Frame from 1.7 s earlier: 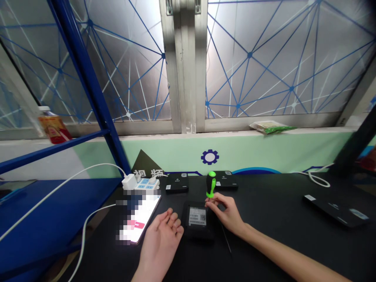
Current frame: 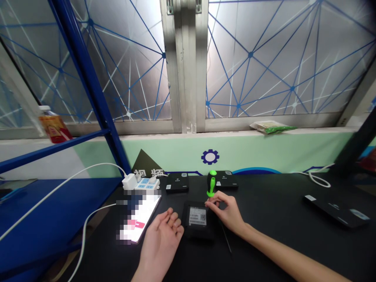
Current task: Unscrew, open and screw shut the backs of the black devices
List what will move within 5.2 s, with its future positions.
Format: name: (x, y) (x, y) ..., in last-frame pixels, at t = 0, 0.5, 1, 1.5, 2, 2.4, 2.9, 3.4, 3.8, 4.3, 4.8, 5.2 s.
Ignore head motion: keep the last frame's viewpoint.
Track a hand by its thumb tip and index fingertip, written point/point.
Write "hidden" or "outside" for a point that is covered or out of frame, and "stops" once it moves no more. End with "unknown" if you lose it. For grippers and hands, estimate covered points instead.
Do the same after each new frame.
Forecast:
lime green and black screwdriver: (211, 189) (212, 189) (210, 189) (211, 189) (211, 189) (210, 189) (211, 188) (211, 189) (213, 188) (216, 189) (225, 183) (222, 176)
left hand: (171, 213)/(169, 213) (171, 213)/(168, 212) (171, 213)/(168, 211) (172, 213)/(169, 212) (171, 213)/(168, 212) (171, 213)/(169, 211) (172, 213)/(169, 211) (171, 213)/(168, 212) (171, 212)/(169, 211) (171, 198)/(174, 190) (177, 189)/(183, 185) (186, 197)/(191, 193)
right hand: (207, 202)/(209, 207) (208, 202)/(207, 205) (208, 201)/(208, 206) (206, 203)/(208, 203) (208, 202)/(205, 204) (208, 202)/(208, 207) (207, 203)/(204, 203) (209, 202)/(207, 207) (206, 203)/(208, 204) (210, 201)/(207, 206) (216, 197)/(211, 197) (221, 189)/(220, 196)

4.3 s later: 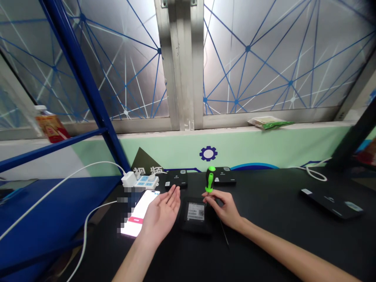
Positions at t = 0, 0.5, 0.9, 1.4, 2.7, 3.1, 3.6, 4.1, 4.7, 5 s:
lime green and black screwdriver: (210, 184) (219, 178) (216, 172) (210, 187) (216, 195) (212, 193) stops
black box device with stickers: (196, 215) (196, 215) (196, 215) (196, 215) (198, 215) (198, 215) (198, 212) (198, 207) (200, 201) (197, 202)
left hand: (169, 195)/(172, 186) (175, 186)/(181, 181) (184, 193)/(189, 189) (188, 201)/(190, 196) (190, 208)/(190, 200) (190, 206)/(188, 199) (189, 202)/(187, 192) (190, 201)/(189, 189) (190, 199)/(193, 199) (192, 206)/(194, 196)
right hand: (207, 197)/(205, 201) (213, 193)/(208, 193) (218, 185)/(217, 192) (222, 200)/(230, 205) (225, 202)/(234, 210) (223, 196)/(231, 206) (218, 200)/(215, 195) (211, 209)/(207, 188) (215, 207)/(211, 196) (214, 212)/(209, 204)

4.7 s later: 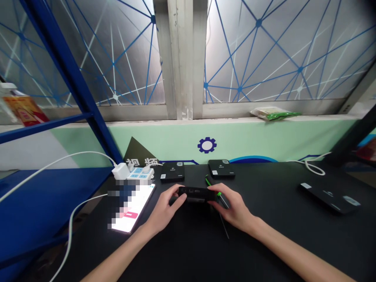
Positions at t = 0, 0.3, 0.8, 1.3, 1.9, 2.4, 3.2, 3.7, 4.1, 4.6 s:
lime green and black screwdriver: (211, 185) (211, 185) (211, 185) (211, 185) (211, 185) (217, 184) (220, 187) (213, 186) stops
black box device with stickers: (197, 196) (194, 197) (193, 200) (193, 200) (188, 199) (188, 200) (188, 206) (193, 202) (194, 200) (196, 194)
dark green and black screwdriver: (222, 222) (222, 222) (222, 222) (222, 222) (211, 212) (219, 216) (224, 222) (212, 221) stops
left hand: (187, 193)/(190, 193) (189, 201)/(191, 190) (188, 215)/(187, 186) (188, 207)/(191, 186) (185, 200)/(180, 187) (182, 197)/(177, 187) (184, 197)/(171, 198) (178, 194)/(174, 206) (176, 192)/(180, 186) (176, 193)/(179, 179)
right hand: (213, 202)/(209, 191) (212, 207)/(207, 199) (211, 219)/(204, 207) (213, 202)/(205, 193) (215, 199)/(214, 194) (219, 204)/(219, 203) (217, 203)/(214, 197) (204, 225)/(196, 209) (204, 217)/(196, 203) (203, 210)/(199, 194)

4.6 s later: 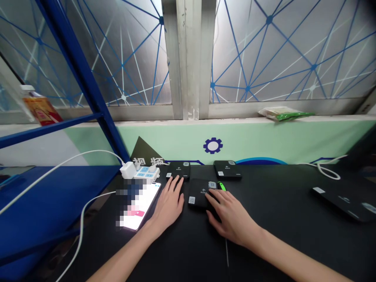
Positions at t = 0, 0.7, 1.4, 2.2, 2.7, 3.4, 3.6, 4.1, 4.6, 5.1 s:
black box device with stickers: (202, 194) (200, 183) (201, 170) (204, 166) stops
black box device with stickers: (227, 170) (227, 170) (227, 170) (227, 170) (225, 165) (224, 168) (224, 167) (207, 181) (197, 196) (199, 203)
left hand: (182, 193)/(185, 178) (182, 193)/(184, 178) (182, 193)/(183, 178) (182, 192)/(183, 177) (183, 192)/(183, 177) (184, 192)/(184, 178) (184, 192)/(184, 178) (176, 184)/(179, 178) (175, 184)/(179, 178) (174, 180)/(177, 177)
right hand: (209, 211)/(205, 194) (205, 200)/(199, 187) (201, 189)/(197, 177) (211, 173)/(212, 167) (218, 176)/(216, 168) (217, 180)/(214, 161) (218, 179)/(217, 160) (193, 203)/(194, 170) (180, 222)/(185, 182) (180, 227)/(189, 193)

